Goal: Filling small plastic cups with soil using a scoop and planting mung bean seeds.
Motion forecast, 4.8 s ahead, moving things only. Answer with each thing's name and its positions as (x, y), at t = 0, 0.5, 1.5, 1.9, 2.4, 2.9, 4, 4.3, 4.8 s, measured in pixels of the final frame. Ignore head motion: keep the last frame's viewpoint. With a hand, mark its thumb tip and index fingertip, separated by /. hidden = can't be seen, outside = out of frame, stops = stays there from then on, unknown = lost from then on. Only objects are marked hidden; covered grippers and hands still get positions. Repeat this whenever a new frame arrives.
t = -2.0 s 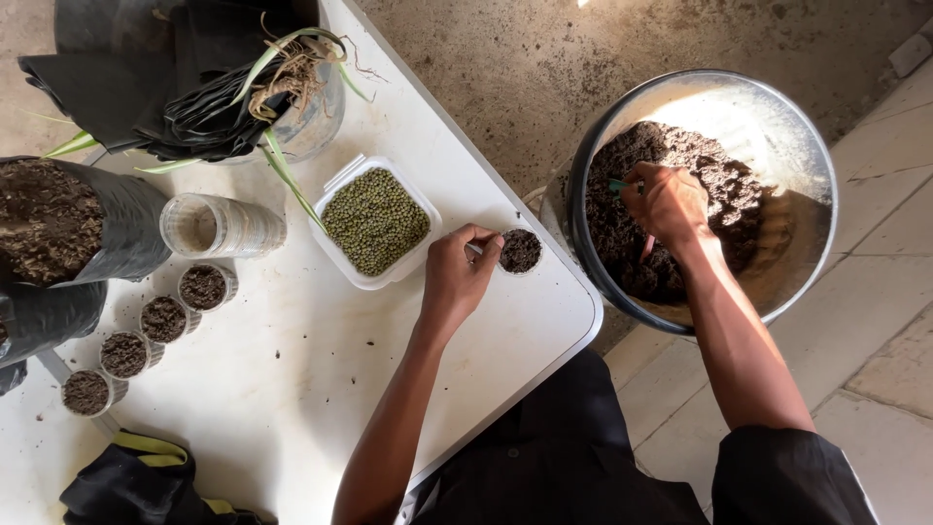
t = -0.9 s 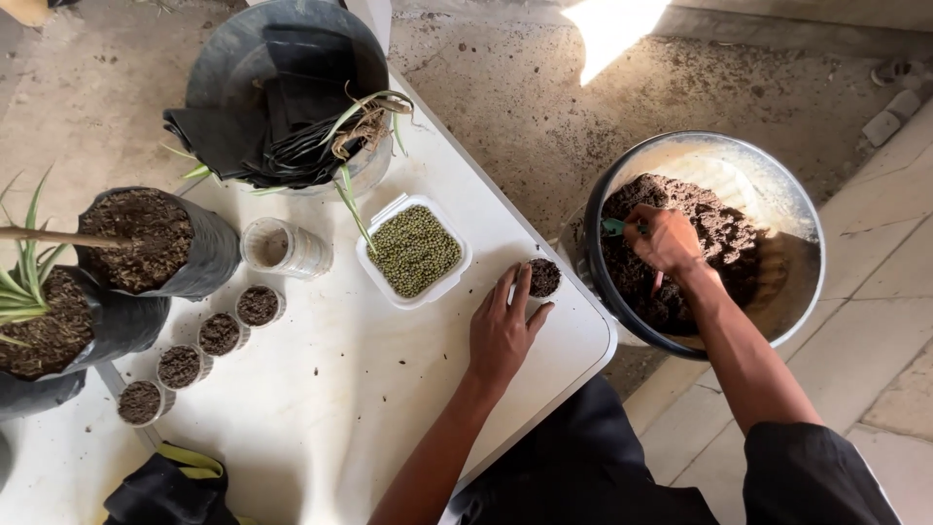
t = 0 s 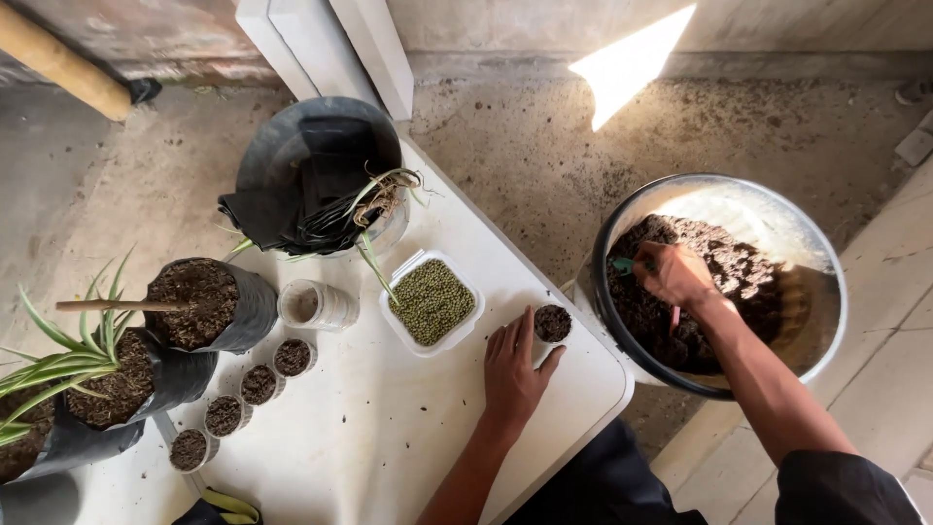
small clear plastic cup of soil: (551, 324) (550, 321) (532, 315) stops
small green scoop: (624, 265) (623, 266) (554, 304) (538, 305) (548, 300) (542, 302) (541, 316) (543, 313) (538, 304)
left hand: (566, 346)/(531, 310) (564, 344)/(528, 304) (547, 336)/(515, 293) (542, 333)/(519, 308) (540, 332)/(518, 310) (547, 337)/(505, 290) (545, 337)/(518, 300) stops
right hand: (636, 273)/(636, 270) (632, 275)/(634, 274) (572, 300)/(564, 295) (572, 301)/(555, 302) (579, 299)/(560, 293) (565, 316)/(543, 310) (565, 318)/(548, 324) (571, 325)/(550, 325) (555, 311)/(545, 312)

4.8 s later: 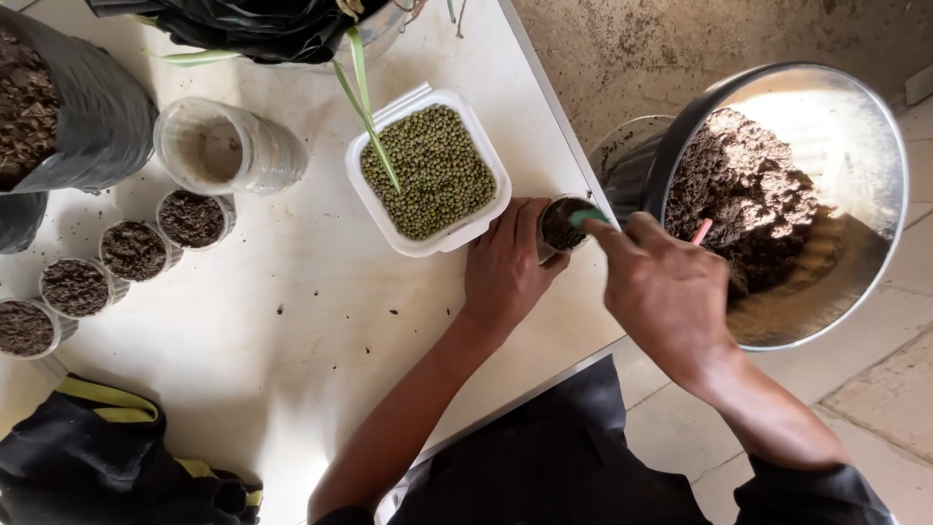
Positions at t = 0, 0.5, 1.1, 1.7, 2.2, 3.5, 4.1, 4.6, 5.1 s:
small clear plastic cup of soil: (566, 225) (563, 227) (566, 228) (565, 237) (564, 238) (558, 244) (552, 243) (553, 245) (587, 252)
small green scoop: (589, 219) (581, 232) (593, 237) (585, 238) (576, 232) (582, 242) (579, 247) (683, 210) (703, 164)
left hand: (563, 248)/(542, 201) (576, 258)/(541, 183) (576, 251)/(545, 202) (568, 264)/(543, 198) (564, 263)/(551, 202) (552, 272)/(549, 211) (557, 274)/(535, 218) (564, 263)/(541, 216) (595, 267)/(582, 222)
right hand: (616, 239)/(593, 230) (610, 255)/(588, 243) (609, 258)/(594, 254) (605, 263)/(588, 257) (601, 244)/(586, 247) (602, 257)/(589, 252) (595, 266)/(581, 265) (685, 238)/(694, 216) (723, 184)/(708, 165)

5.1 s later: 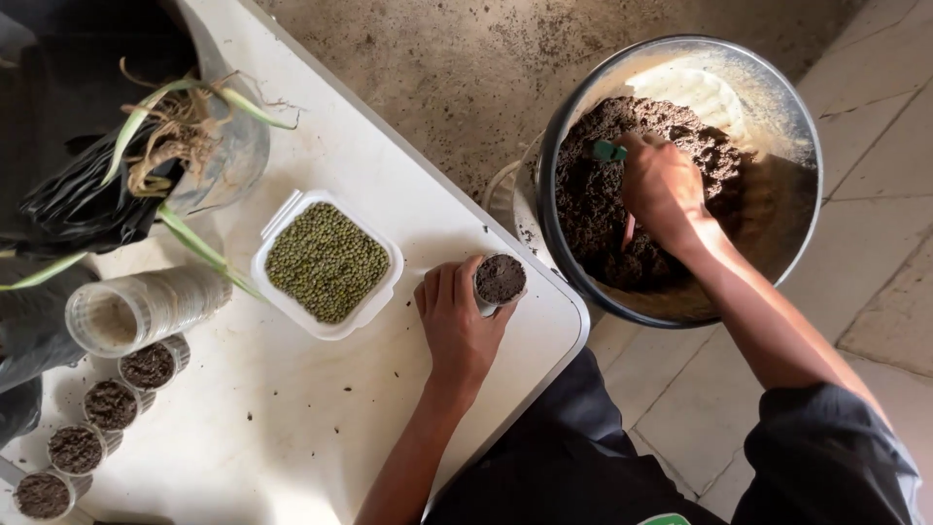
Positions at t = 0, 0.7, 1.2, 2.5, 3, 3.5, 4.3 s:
small clear plastic cup of soil: (499, 281) (497, 285) (497, 287) (499, 282) (487, 263) (479, 267) (481, 268)
small green scoop: (609, 152) (575, 169) (573, 164) (585, 159) (602, 157) (499, 249) (517, 237)
left hand: (515, 292)/(479, 258) (522, 295)/(477, 264) (522, 292)/(477, 264) (517, 289)/(478, 258) (505, 281)/(452, 238) (495, 283)/(442, 236) (471, 266)/(457, 238)
right hand: (633, 165)/(616, 151) (602, 160)/(594, 173) (598, 168)/(591, 165) (606, 154)/(600, 158) (614, 160)/(606, 151) (537, 255)/(519, 250) (566, 246)/(545, 245)

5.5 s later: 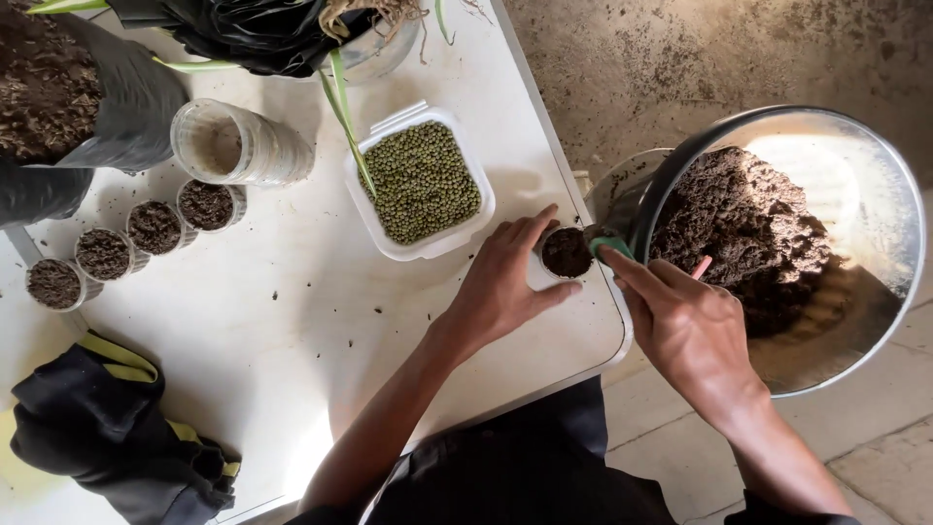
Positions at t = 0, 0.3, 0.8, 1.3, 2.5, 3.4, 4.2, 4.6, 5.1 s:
small clear plastic cup of soil: (566, 254) (566, 254) (567, 255) (564, 255) (564, 252) (572, 251) (371, 344) (303, 392) (281, 380)
small green scoop: (609, 246) (582, 258) (577, 255) (580, 263) (692, 191) (678, 202) (580, 220) (319, 361) (285, 364)
left hand: (575, 282)/(558, 210) (570, 279)/(568, 216) (569, 276)/(563, 214) (564, 277)/(556, 208) (561, 278)/(548, 248) (585, 282)/(557, 226) (397, 359)/(328, 322) (336, 401)/(259, 374) (319, 383)/(226, 375)
right hand: (623, 280)/(602, 246) (608, 283)/(591, 276) (616, 284)/(584, 279) (612, 287)/(584, 275) (703, 210)/(702, 217) (696, 209)/(684, 211) (606, 217)/(599, 213) (330, 347)/(334, 342) (293, 353)/(291, 346)

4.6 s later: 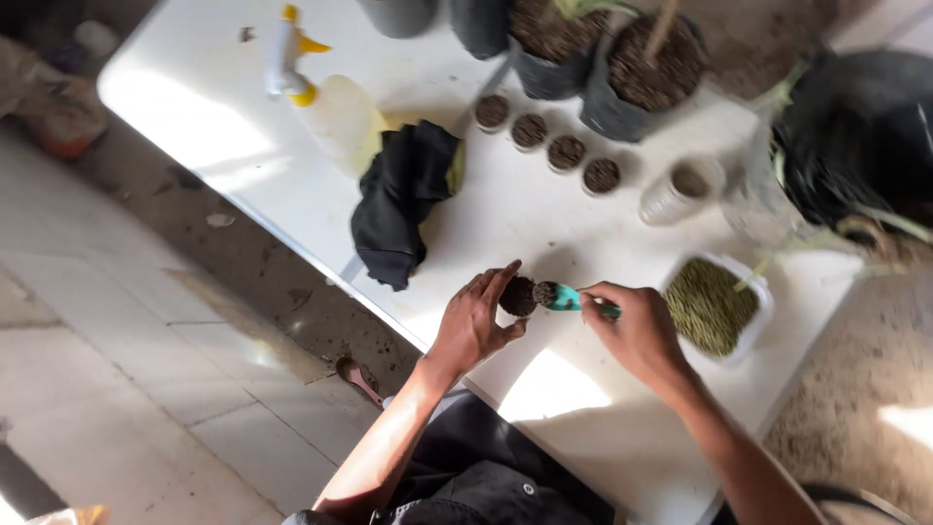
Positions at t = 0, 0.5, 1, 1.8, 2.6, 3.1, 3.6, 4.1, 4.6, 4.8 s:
small clear plastic cup of soil: (518, 296) (500, 274) (493, 264) (499, 266) (495, 262) (503, 269) (506, 278) stops
small green scoop: (564, 298) (521, 272) (501, 261) (529, 255) (517, 259) (515, 258) (503, 276) (495, 276) (509, 260) (515, 244)
left hand: (519, 322)/(519, 260) (506, 301)/(488, 236) (488, 270)/(480, 236) (495, 262)/(490, 236) (480, 248)/(491, 244) (501, 301)/(489, 247) (505, 299)/(492, 260) stops
right hand: (587, 301)/(583, 301) (538, 275)/(536, 270) (521, 273)/(511, 260) (557, 268)/(546, 257) (532, 280)/(513, 264) (531, 277)/(522, 272) (529, 299)/(506, 284) (522, 304)/(496, 287) (529, 283)/(512, 273) (529, 267)/(515, 260)

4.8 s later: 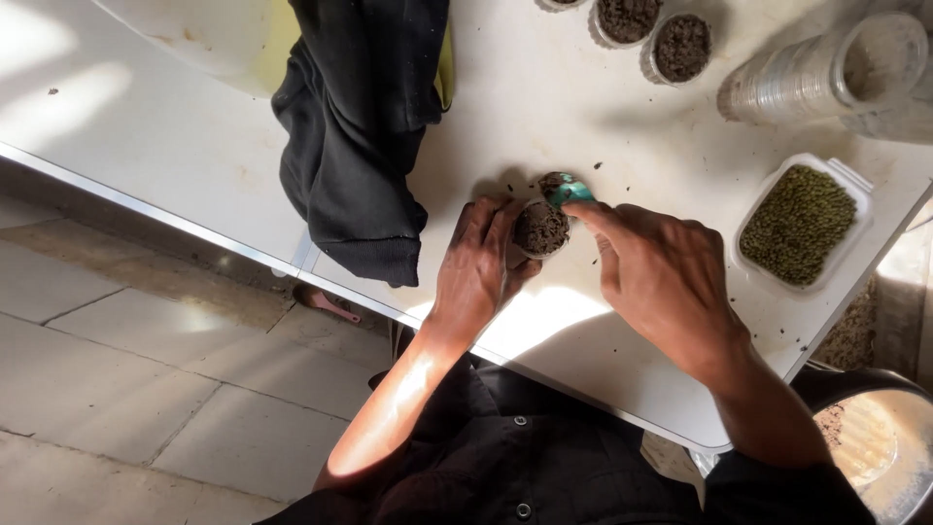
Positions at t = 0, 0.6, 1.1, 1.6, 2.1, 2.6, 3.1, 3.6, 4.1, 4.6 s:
small green scoop: (571, 194) (563, 234) (553, 219) (569, 223) (574, 221) (575, 246) (573, 220) (571, 234) (577, 219) (560, 252)
right hand: (600, 232)/(572, 217) (609, 267)/(571, 245) (578, 258)/(550, 237) (588, 260)/(563, 243) (600, 268)/(568, 250) (610, 263)/(579, 264) (586, 260)/(564, 252) (575, 267)/(556, 251) (586, 259)/(567, 231) (579, 293)/(554, 274)

